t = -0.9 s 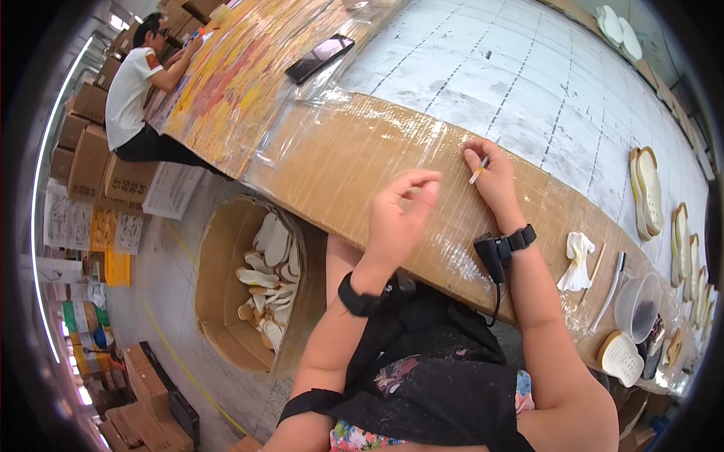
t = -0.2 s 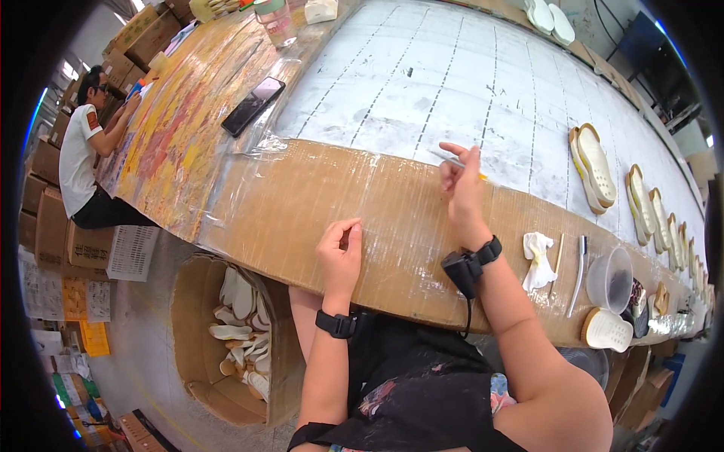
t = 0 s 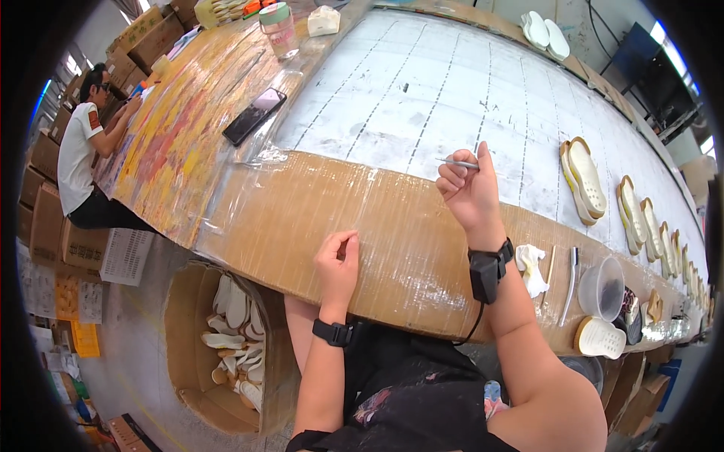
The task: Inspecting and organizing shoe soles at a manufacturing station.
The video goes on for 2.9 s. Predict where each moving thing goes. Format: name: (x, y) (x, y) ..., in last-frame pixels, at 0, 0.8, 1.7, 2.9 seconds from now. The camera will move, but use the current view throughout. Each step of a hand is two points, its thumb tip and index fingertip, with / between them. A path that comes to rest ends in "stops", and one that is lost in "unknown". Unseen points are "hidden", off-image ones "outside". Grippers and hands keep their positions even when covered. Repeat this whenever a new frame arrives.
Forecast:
small pen-like tool with a yellow end: (464, 165) (482, 136) (478, 141) (486, 148)
left hand: (353, 237)/(354, 236) (362, 245)/(363, 242) (374, 250)/(375, 247) (390, 254)/(392, 250)
right hand: (484, 145)/(459, 157) (480, 128)/(475, 135) (473, 138)/(471, 145) (484, 146)/(480, 151)

